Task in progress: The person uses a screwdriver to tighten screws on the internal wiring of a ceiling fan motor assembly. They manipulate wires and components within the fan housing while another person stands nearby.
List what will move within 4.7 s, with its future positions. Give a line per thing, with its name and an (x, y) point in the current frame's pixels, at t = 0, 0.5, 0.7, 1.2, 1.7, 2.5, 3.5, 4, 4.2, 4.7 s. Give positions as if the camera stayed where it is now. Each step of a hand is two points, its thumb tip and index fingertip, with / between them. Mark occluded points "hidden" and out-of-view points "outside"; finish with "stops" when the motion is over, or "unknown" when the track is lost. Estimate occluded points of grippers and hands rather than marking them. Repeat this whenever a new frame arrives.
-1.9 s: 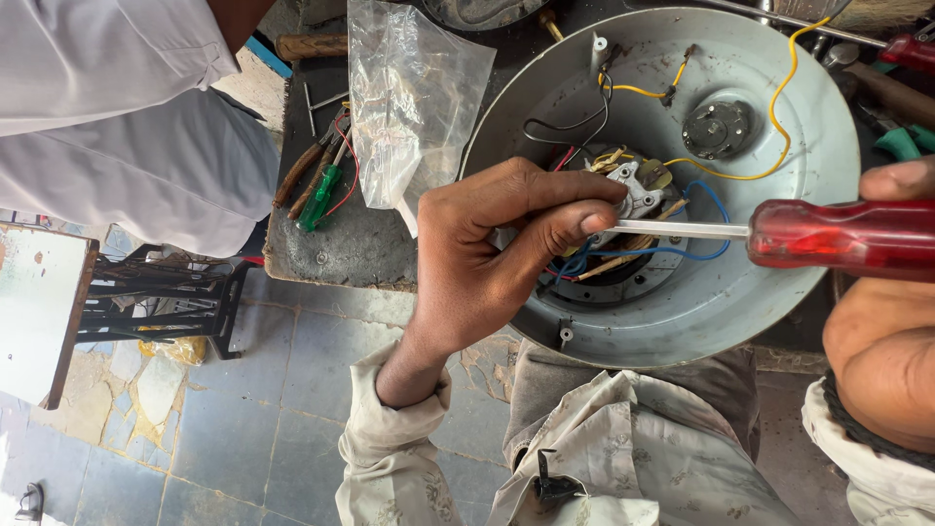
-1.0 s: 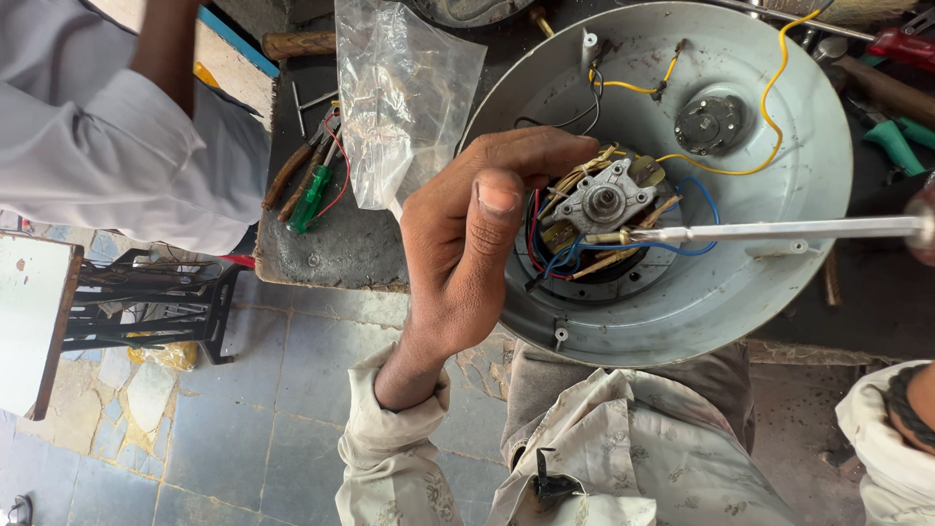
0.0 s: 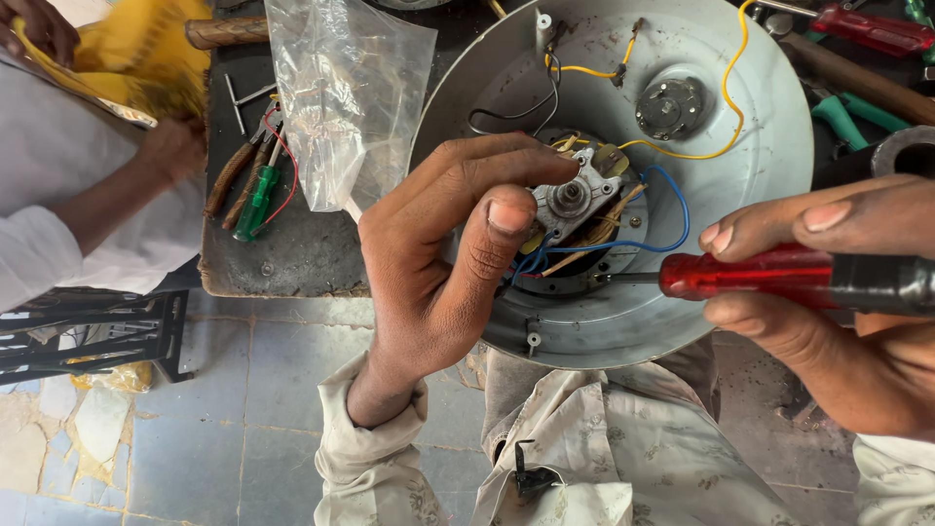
red screwdriver with black-taped handle: (738, 276) (663, 294) (645, 297) (631, 296) (614, 293) (614, 285) (588, 283) (613, 286) (610, 289) (603, 295)
round grey housing with motor and wires: (611, 178) (613, 183) (614, 182) (609, 181) (614, 178) (612, 199) (608, 200) (612, 209) (613, 212) (618, 215)
left hand: (519, 203)/(549, 178) (543, 216)/(556, 194) (550, 213)/(560, 194) (502, 193)/(540, 174) (509, 188)/(543, 168) (500, 197)/(535, 177) (498, 202)/(534, 177) (500, 207)/(536, 180) (503, 206)/(538, 181) (509, 209)/(542, 186)
right hand: (721, 289)/(777, 205) (640, 321)/(689, 238) (619, 341)/(636, 267) (568, 383)/(471, 328) (584, 373)/(517, 310) (587, 372)/(529, 301) (579, 382)/(505, 317) (573, 379)/(496, 296) (589, 394)/(497, 328) (567, 397)/(492, 325)

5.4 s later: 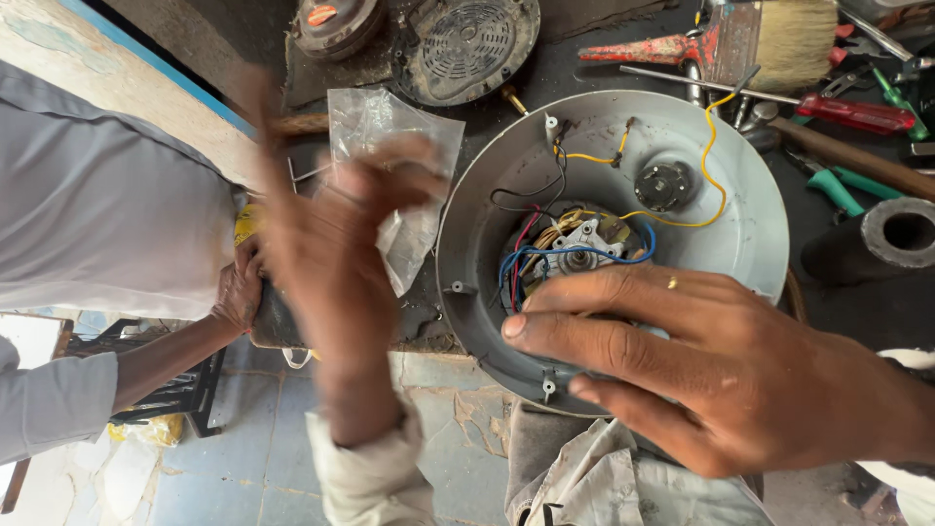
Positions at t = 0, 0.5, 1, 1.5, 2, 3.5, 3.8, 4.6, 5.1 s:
red screwdriver with black-taped handle: (609, 320) (616, 315) (609, 383) (609, 329) (598, 301) (607, 395) (581, 380) (639, 338) hidden
left hand: (337, 163)/(253, 90) (252, 82)/(224, 20) (580, 271)/(601, 222) (583, 279)/(599, 226) (583, 279)/(600, 224) (567, 268)/(600, 223) (568, 268)/(595, 219) (572, 260)/(588, 217) (566, 253)/(586, 214)
right hand: (600, 404)/(554, 342) (564, 392)/(515, 320) (608, 412)/(543, 346) (599, 405)/(534, 342) (576, 381)/(534, 323) (620, 406)/(561, 383) (576, 380)/(546, 328) (555, 350)/(624, 381) (542, 379)/(634, 387)

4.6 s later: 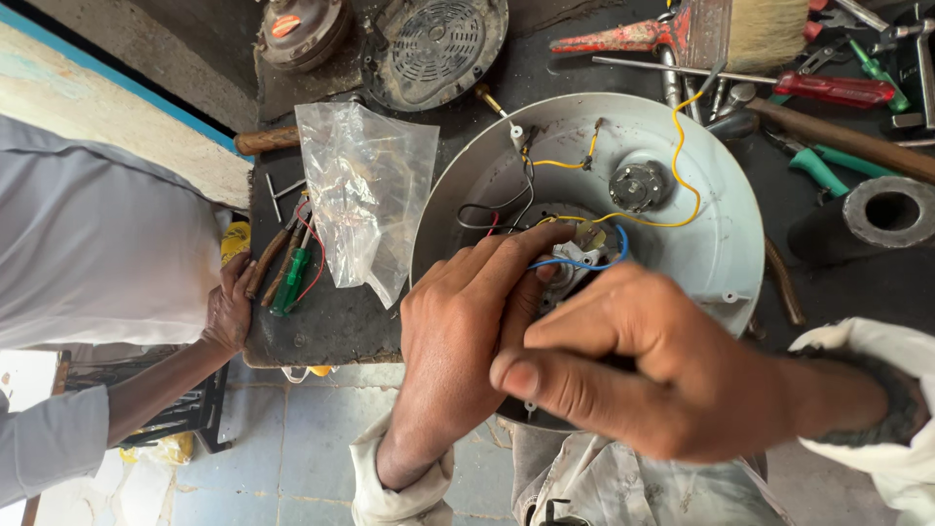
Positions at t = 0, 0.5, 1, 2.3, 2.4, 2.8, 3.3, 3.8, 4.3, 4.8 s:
red screwdriver with black-taped handle: (614, 361) hidden hidden (552, 414) (553, 403) (552, 390) (808, 248) (767, 270) (781, 272) (676, 263)
round grey housing with motor and wires: (586, 260) (582, 259) (590, 261) (587, 273) (584, 270) (584, 265) (587, 276) (633, 316) (605, 293) (605, 252)
left hand: (547, 276)/(560, 231) (540, 269)/(557, 228) (529, 260)/(543, 224) (516, 255)/(529, 209) (513, 251)/(527, 209) (507, 251)/(516, 207) (486, 264)/(467, 200) (545, 334)/(513, 262) (566, 319)/(492, 233) (461, 394)/(385, 237)
right hand: (527, 381)/(603, 403) (513, 416)/(612, 411) (467, 461)/(551, 454) (558, 438)/(502, 408) (571, 425)/(511, 399) (542, 404)/(496, 355) (815, 278)/(839, 234) (808, 314)/(842, 266) (704, 319)/(745, 286) (694, 290)/(745, 269)

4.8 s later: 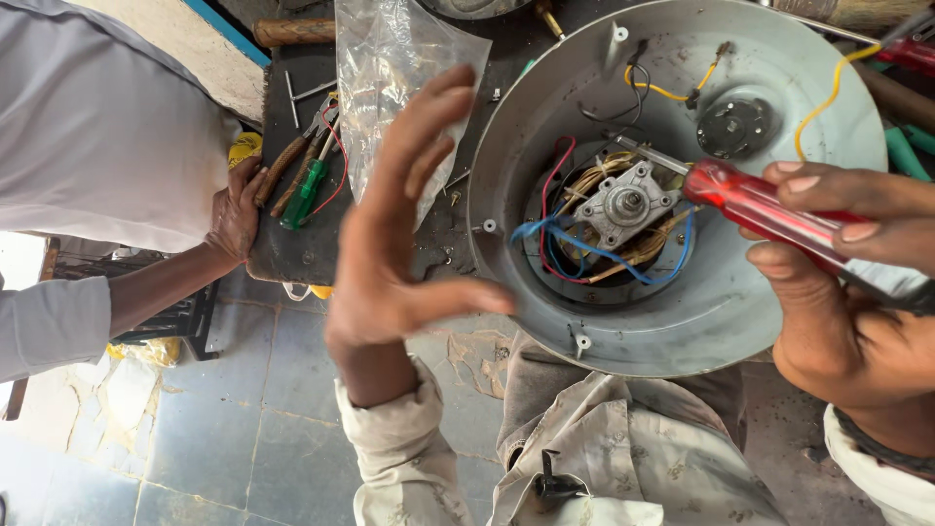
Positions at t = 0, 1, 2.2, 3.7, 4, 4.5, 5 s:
red screwdriver with black-taped handle: (760, 207) (792, 170) (855, 167) (847, 169) (812, 176) (806, 175) (785, 187)
round grey housing with motor and wires: (676, 187) (710, 175) (745, 182) (761, 175) (737, 178) (729, 178) (715, 181)
clear plastic bag: (397, 91) (399, 90) (391, 104) (376, 78) (362, 82) (378, 95) (379, 97)
teal-handled needle-nose pliers: (510, 126) (510, 126) (510, 126) (487, 88) (470, 93) (485, 110) (485, 110)
left hand: (506, 309)/(448, 114) (410, 185)/(382, 165) (529, 232)/(528, 219) (455, 108)/(461, 93) (436, 116)/(443, 84) (412, 193)/(411, 180) (408, 169)/(389, 181)
right hand: (772, 241)/(848, 220) (856, 214)/(855, 186) (918, 267)/(890, 290) (905, 217)/(913, 178) (862, 237)/(898, 197) (857, 236)/(876, 210) (816, 234)/(834, 222)

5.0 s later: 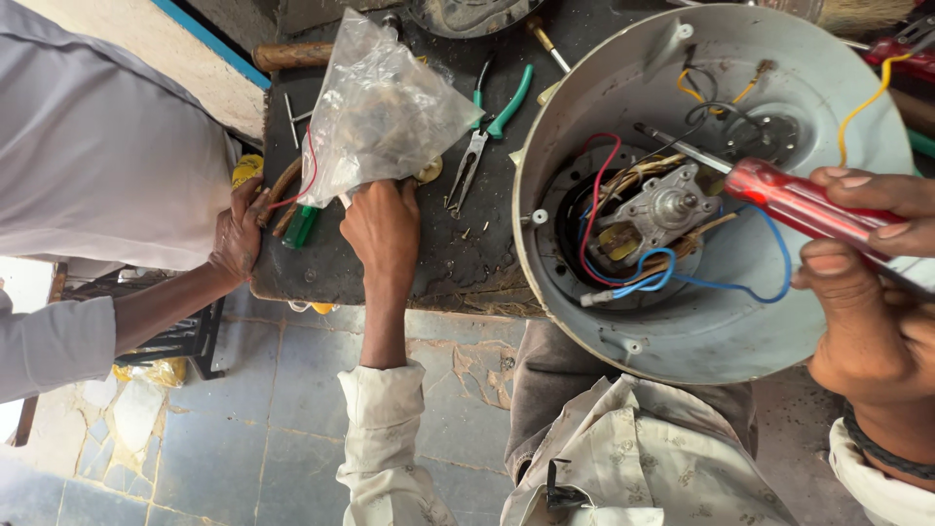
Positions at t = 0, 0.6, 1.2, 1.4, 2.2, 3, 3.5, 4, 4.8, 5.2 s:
red screwdriver with black-taped handle: (782, 197) (767, 190) (871, 140) (876, 122) (857, 115) outside (844, 162) (810, 171) stops
round grey housing with motor and wires: (713, 193) (681, 200) (681, 206) (681, 206) (681, 206) (694, 234) (707, 265) stops
clear plastic bag: (380, 114) (394, 110) stops
small brass screw: hidden hidden hidden (586, 146) (583, 172) (713, 96) (658, 169) (645, 170) (647, 157) (647, 155)
left hand: (409, 183)/(391, 195) (415, 195)/(404, 191) (569, 162)/(595, 126) (576, 162)/(605, 123) (572, 172)/(612, 145) (556, 144)/(580, 63) (550, 193)/(618, 106) stops
right hand: (814, 243)/(831, 230) (792, 218)/(850, 183) (890, 182)/outside (887, 176)/outside (835, 137)/(884, 81) (799, 213)/(846, 161) (801, 182)/(850, 119) (774, 183)/(827, 119) (780, 177)/(847, 111) (792, 181)/(866, 105)

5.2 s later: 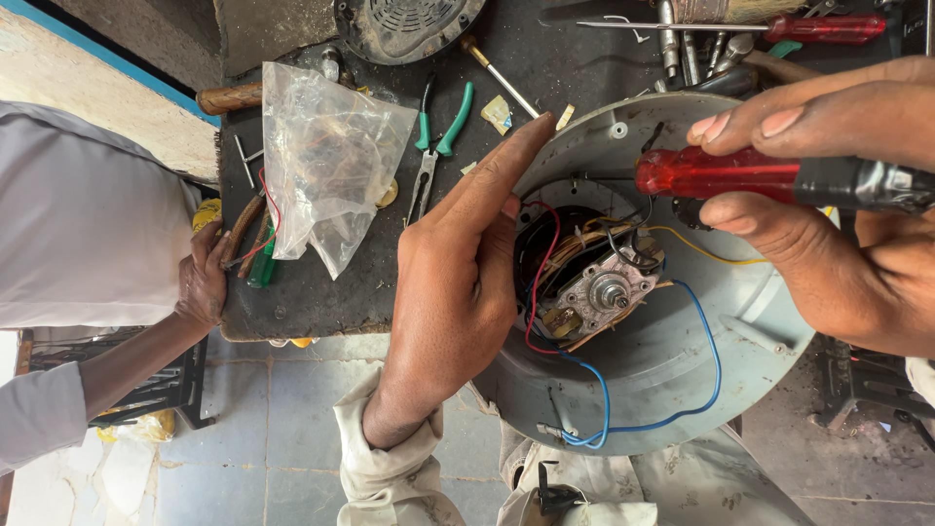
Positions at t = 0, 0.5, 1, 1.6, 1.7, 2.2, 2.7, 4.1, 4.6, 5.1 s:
red screwdriver with black-taped handle: (726, 174) (729, 179) (711, 190) (677, 163) (678, 166) (713, 186) (707, 191) (603, 98) (557, 88) hidden
round grey housing with motor and wires: (641, 275) (640, 273) (636, 274) (626, 258) (625, 262) (631, 282) (623, 280) (609, 225) (596, 222) (599, 217)
left hand: (490, 218)/(534, 134) (486, 220)/(531, 131) (490, 217)/(531, 124) (480, 193)/(508, 107) (478, 198)/(508, 109) (481, 228)/(514, 151) (477, 228)/(511, 147) (452, 151)/(474, 74) (482, 107)/(493, 7) (507, 128)/outside
right hand: (716, 188)/(764, 116) (721, 199)/(773, 121) (691, 214)/(718, 150) (649, 201)/(666, 127) (658, 208)/(673, 134) (693, 208)/(734, 139) (691, 212)/(728, 148) (597, 163)/(562, 54) (538, 123)/(558, 38) unknown

